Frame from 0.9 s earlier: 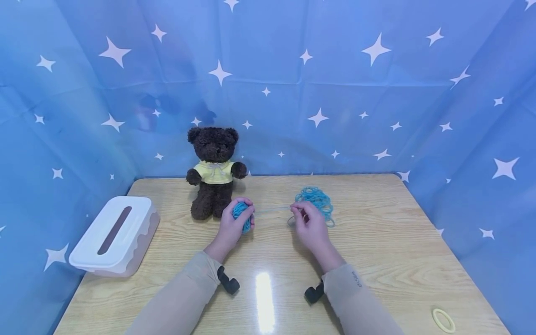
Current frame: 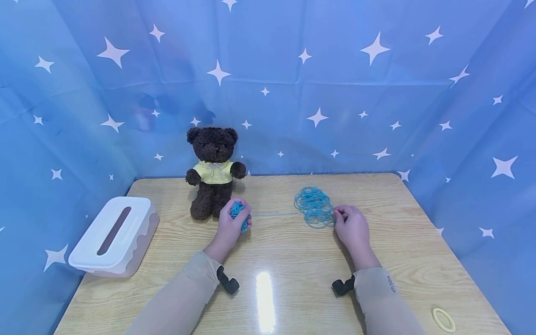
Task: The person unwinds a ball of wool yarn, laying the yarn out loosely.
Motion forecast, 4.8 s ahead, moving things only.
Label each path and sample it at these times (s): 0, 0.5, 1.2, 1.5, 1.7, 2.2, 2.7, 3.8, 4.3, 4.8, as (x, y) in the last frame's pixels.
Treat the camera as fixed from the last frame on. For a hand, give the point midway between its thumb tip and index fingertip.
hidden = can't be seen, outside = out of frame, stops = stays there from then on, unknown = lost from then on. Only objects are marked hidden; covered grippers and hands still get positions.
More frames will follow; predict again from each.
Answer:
right hand: (342, 211) (320, 208) (274, 221) (288, 214) (301, 209) (328, 209) (342, 215) (307, 214) (276, 208) (272, 211)

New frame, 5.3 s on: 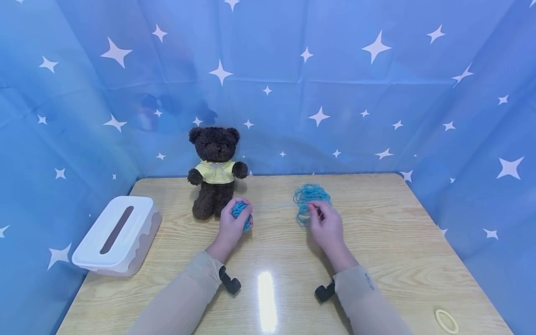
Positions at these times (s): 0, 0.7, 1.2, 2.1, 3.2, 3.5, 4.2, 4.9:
right hand: (315, 206) (342, 213) (337, 207) (275, 215) (343, 213) (340, 218) (293, 215) (275, 213)

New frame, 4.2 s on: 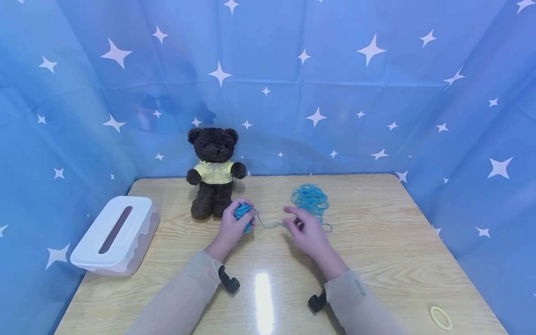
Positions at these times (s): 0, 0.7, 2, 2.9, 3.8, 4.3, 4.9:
right hand: (291, 214) (273, 212) (318, 211) (339, 216) (298, 218) (341, 215) (329, 212)

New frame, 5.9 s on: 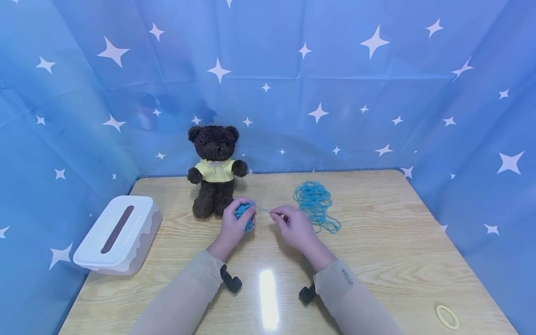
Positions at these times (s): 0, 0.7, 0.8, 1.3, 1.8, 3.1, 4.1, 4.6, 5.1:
right hand: (278, 215) (333, 208) (337, 210) (341, 219) (296, 216) (323, 206) (336, 215) (276, 216) (266, 220)

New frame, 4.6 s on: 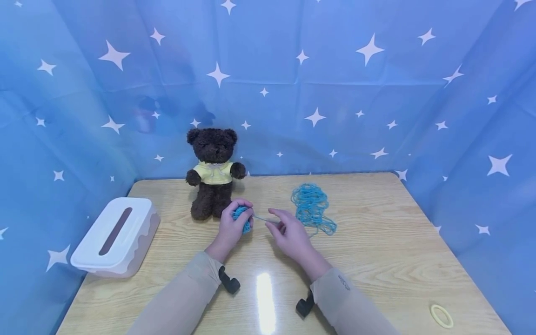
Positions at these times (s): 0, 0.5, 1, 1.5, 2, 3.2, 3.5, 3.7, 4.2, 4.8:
right hand: (274, 218) (264, 222) (293, 213) (331, 210) (337, 219) (266, 225) (279, 218) (291, 215) (325, 211) (343, 221)

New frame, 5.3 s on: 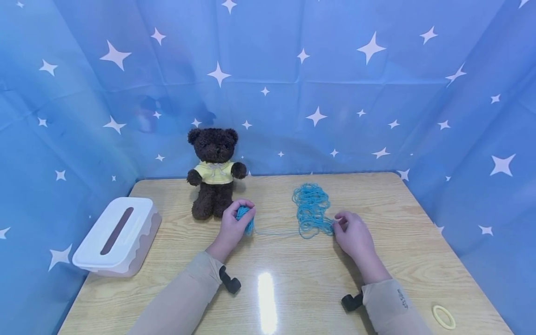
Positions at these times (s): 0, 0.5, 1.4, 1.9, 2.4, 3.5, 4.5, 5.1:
right hand: (341, 221) (312, 229) (263, 220) (284, 214) (325, 207) (338, 214) (285, 214) (327, 211)

